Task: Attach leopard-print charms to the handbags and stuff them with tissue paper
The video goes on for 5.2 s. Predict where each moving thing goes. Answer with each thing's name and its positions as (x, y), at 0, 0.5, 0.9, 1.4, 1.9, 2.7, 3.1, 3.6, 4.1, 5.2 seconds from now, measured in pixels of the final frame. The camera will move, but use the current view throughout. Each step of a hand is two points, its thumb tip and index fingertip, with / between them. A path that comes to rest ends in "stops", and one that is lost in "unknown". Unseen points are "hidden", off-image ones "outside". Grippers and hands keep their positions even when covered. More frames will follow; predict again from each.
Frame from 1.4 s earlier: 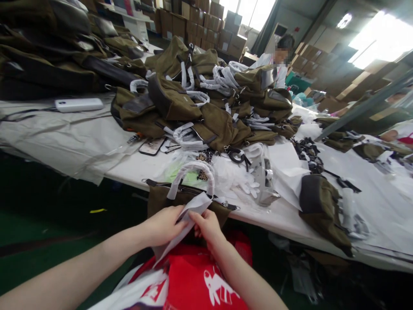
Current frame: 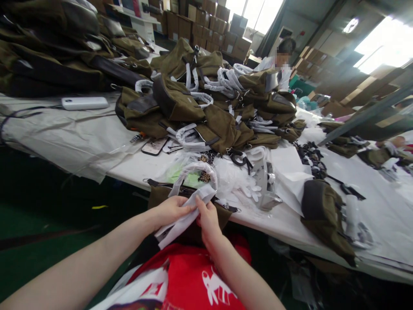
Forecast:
left hand: (199, 207)/(196, 213) (201, 208)/(199, 213) (204, 215)/(200, 219) (202, 213)/(199, 217) (203, 212)/(199, 215) (203, 214)/(200, 218) (204, 214)/(203, 217) (201, 210)/(202, 215) (179, 230)/(185, 212) (179, 234)/(182, 234)

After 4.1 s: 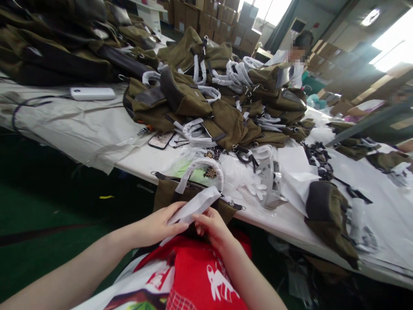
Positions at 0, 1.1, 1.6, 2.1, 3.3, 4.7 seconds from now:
olive handbag with wrapped handles: (190, 211) (188, 209) (183, 206) (185, 208) (191, 209) (203, 189)
white tissue paper strip: (190, 212) (191, 214) (197, 211) (197, 212) (203, 213) (236, 208)
left hand: (187, 224)/(191, 206) (186, 227)/(188, 227) (191, 222)/(192, 223) (193, 223)/(192, 220) (203, 229)/(204, 223) unknown
right hand: (193, 214)/(195, 216) (191, 206)/(190, 217) (289, 194)/(287, 197) (288, 203)/(286, 208) (202, 219)/(206, 232) (280, 218)/(268, 205)

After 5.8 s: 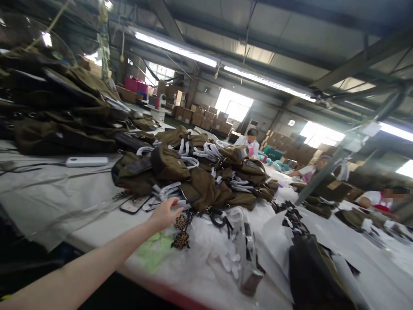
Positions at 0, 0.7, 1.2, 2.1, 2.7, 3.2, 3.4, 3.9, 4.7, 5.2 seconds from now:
olive handbag with wrapped handles: (200, 191) (197, 167) (182, 205) outside outside outside outside outside outside outside
left hand: (182, 208)/(180, 202) (199, 152)/(195, 152) unknown

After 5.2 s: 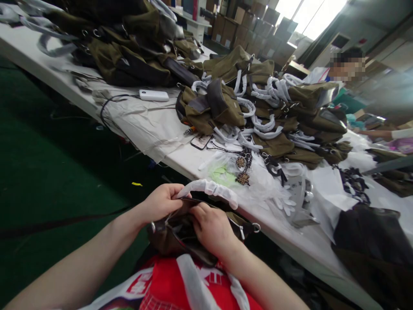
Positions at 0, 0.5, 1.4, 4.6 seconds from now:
olive handbag with wrapped handles: (197, 232) (188, 230) (194, 223) (193, 241)
left hand: (186, 205)/(189, 201) (182, 217)/(182, 219) (186, 211)/(192, 212) (195, 221)/(196, 216)
right hand: (196, 217)/(193, 216) (204, 260)/(195, 262) (224, 172)/(221, 169) unknown

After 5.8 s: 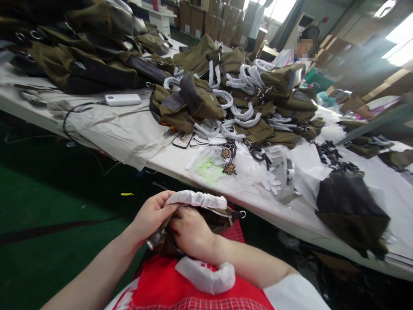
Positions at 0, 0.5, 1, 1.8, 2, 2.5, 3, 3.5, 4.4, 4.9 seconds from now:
olive handbag with wrapped handles: (190, 228) (205, 222) (218, 261) (228, 224) (239, 227) (244, 226) (246, 226) (241, 231) (210, 217) (228, 216)
right hand: (169, 232)/(168, 235) (181, 229)/(180, 232) (197, 232)/(204, 247) unknown

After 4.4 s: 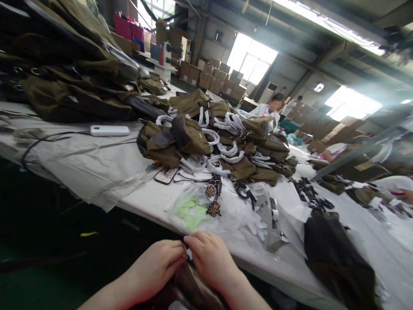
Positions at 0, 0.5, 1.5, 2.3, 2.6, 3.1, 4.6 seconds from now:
olive handbag with wrapped handles: (187, 288) (211, 284) (206, 281) (220, 260) hidden hidden (208, 285)
coiled black strap: (244, 191) (244, 191) (244, 191) (244, 191) (246, 192) (245, 188) (201, 200)
left hand: (187, 255)/(185, 269) (204, 249)/(200, 263) (192, 252)/(196, 254) (228, 202)/(227, 200) (246, 197)/(247, 195) (245, 194)/(245, 193) (185, 227)/(192, 224)
right hand: (193, 250)/(183, 242) (214, 248)/(210, 255) (201, 257)/(199, 265) (214, 244)/(206, 252) unknown

